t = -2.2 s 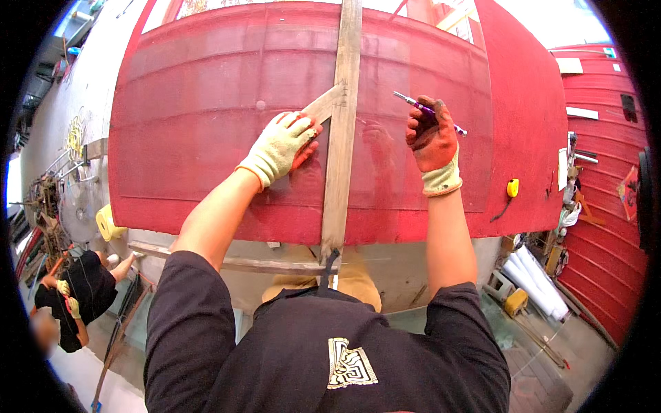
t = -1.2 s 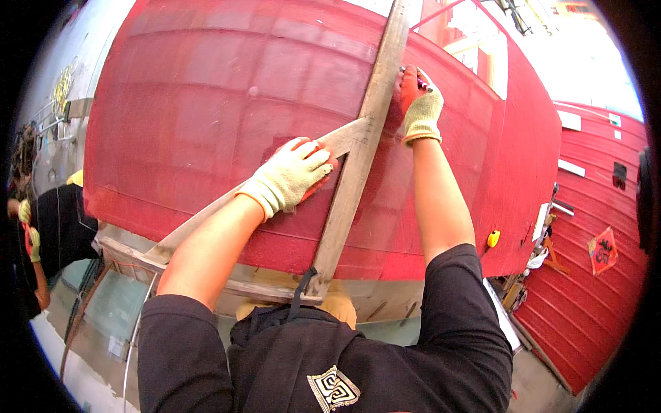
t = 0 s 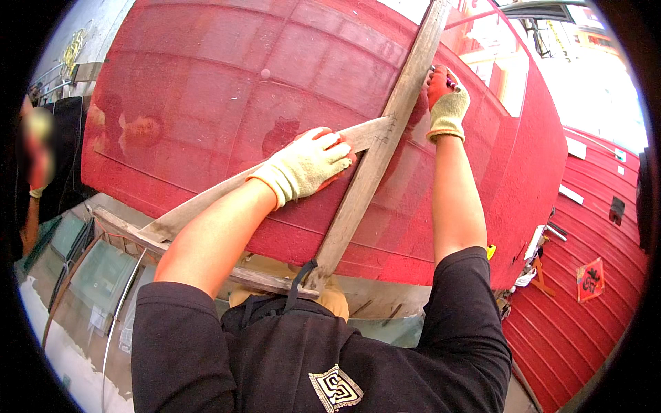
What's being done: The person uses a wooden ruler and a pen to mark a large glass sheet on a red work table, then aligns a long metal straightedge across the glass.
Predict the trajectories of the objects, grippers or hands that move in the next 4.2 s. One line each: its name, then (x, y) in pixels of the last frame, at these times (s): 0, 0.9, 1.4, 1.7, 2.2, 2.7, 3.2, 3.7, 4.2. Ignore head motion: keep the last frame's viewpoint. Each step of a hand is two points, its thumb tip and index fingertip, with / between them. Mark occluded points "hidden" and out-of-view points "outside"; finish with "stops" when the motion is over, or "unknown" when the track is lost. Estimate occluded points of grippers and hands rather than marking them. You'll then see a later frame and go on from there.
wooden T-square ruler: (387, 132) (383, 133) (381, 142) (352, 186) (330, 203) (357, 139) (368, 126) (366, 119) (501, 238)
purple glass cutter pen: (444, 80) (438, 85) (382, 213) (333, 291) (319, 301) (320, 278) (326, 285) (410, 343) (423, 381)
narrow glass strip: (405, 191) (405, 191) (405, 191) (405, 191) (405, 191) (390, 225) (402, 212) (457, 288) (494, 330)
left hand: (337, 176)/(352, 159) (336, 170)/(351, 157) (335, 164)/(349, 152) (337, 159)/(348, 148) (339, 156)/(353, 141) (274, 150)/(258, 126) (279, 164)/(260, 129) (275, 171)/(263, 137) (428, 282)/(429, 258)
right hand: (441, 68)/(433, 68) (435, 75)/(429, 76) (381, 199)/(381, 193) (331, 282)/(335, 274) (316, 295)/(308, 291) (325, 263)/(311, 267) (328, 273)/(316, 268) (415, 337)/(406, 329) (432, 378)/(429, 370)

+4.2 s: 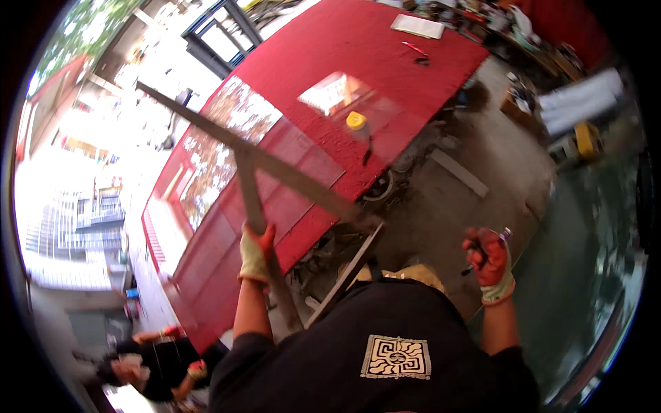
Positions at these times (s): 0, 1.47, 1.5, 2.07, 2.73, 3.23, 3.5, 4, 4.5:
wooden T-square ruler: (258, 160) (343, 87) (341, 88) (328, 110) (334, 106) (348, 65) (357, 49) (446, 27) (495, 53)
purple glass cutter pen: (487, 251) (527, 99) (523, 95) (452, 63) (482, 101) (496, 101) (495, 71) hidden hidden
narrow glass strip: (377, 134) (493, 78) (490, 74) (426, 57) (426, 67) hidden hidden hidden hidden
left hand: (272, 225)/(258, 221) (351, 118)/(331, 114) (351, 120)/(330, 115) (346, 132)/(326, 127) (349, 129)/(329, 124) (363, 104)/(345, 106) (376, 106)/(354, 100) (451, 109)/(434, 94) (474, 127)/(462, 111)
right hand: (490, 234)/(474, 234) (520, 90)/(517, 98) (515, 85)/(513, 94) (443, 57)/(442, 62) (481, 100)/(485, 105) (492, 103)/(496, 108) (487, 71)/(487, 77) outside outside

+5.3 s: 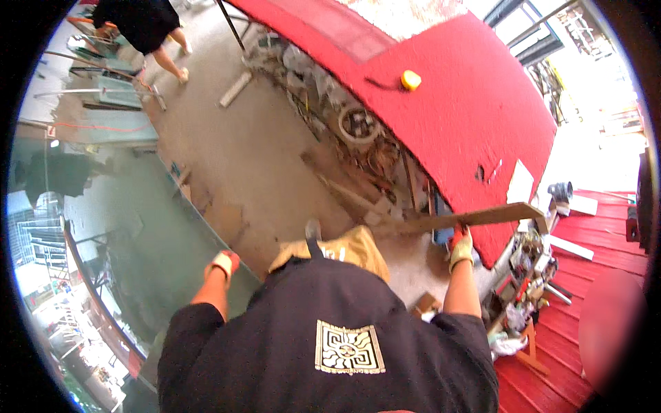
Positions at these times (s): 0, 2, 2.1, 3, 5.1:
purple glass cutter pen: hidden (407, 87) (404, 85) hidden (470, 142)
large glass sheet: (362, 21) (362, 21) (362, 21) (331, 4) outside
left hand: (237, 258)/(233, 256) (199, 109)/(201, 113) (195, 112)/(196, 116) (232, 3)/(233, 7) (228, 23)/(229, 24)
right hand: (458, 224)/(458, 221) (399, 83)/(399, 93) (397, 79)/(397, 89) (401, 92)/(399, 103) (429, 91)/(435, 101)

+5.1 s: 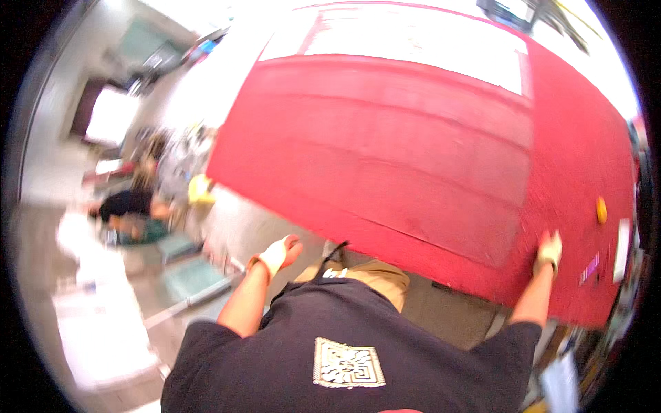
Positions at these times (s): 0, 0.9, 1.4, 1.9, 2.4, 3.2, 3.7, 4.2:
large glass sheet: (398, 124) (359, 125) (358, 125) (359, 115) (349, 119) (345, 118) (345, 121) (327, 99)
left hand: (299, 249)/(297, 240) (287, 187)/(293, 186) (278, 179)/(284, 184) (276, 175)/(284, 179) (275, 196)/(281, 200) (259, 183)/(262, 190) (265, 195)/(271, 198) (306, 343)/(309, 345)
right hand: (551, 230)/(554, 227) (533, 224)/(537, 244) (533, 229)/(519, 233) (524, 239)/(517, 249) (520, 256)/(523, 268) (500, 233)/(497, 245) (503, 217)/(516, 222) (324, 167)/(324, 152)

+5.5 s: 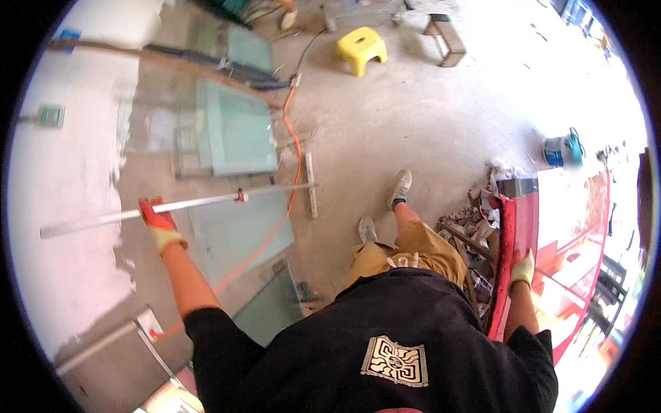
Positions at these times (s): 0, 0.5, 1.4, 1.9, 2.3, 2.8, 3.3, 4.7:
long metal T-shaped straightedge: (191, 203) (231, 102) outside outside (602, 56) hidden (634, 163) (596, 205)
left hand: (141, 201)/(148, 199) (211, 78)/(216, 80) outside unknown
right hand: (522, 259)/(527, 252) (504, 148)/(510, 139) (488, 190)/(489, 203) (538, 154)/(536, 159) (599, 76)/(601, 81) unknown

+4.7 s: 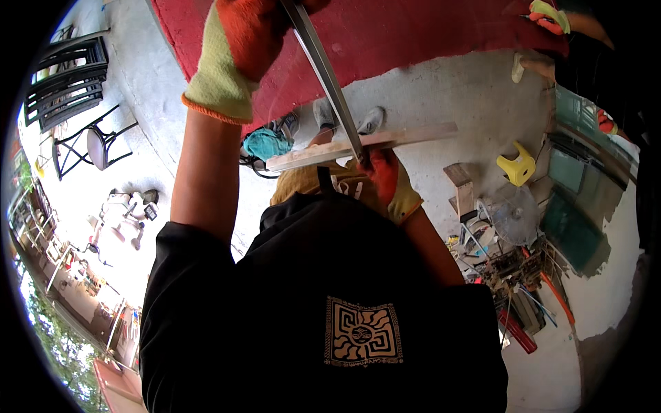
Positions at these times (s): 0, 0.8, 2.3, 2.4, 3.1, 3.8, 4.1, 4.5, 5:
long metal T-shaped straightedge: (305, 31) (294, 43) (303, 21) (314, 20) (354, 14) outside outside outside outside
right hand: (373, 147)/(362, 144) (368, 131)/(357, 134) (377, 121)/(368, 119) (383, 119)/(374, 115) (408, 107)/(391, 110) (437, 96)/(422, 93) (458, 92)/(435, 89) (443, 108)/(426, 102) (454, 94)/(435, 89)

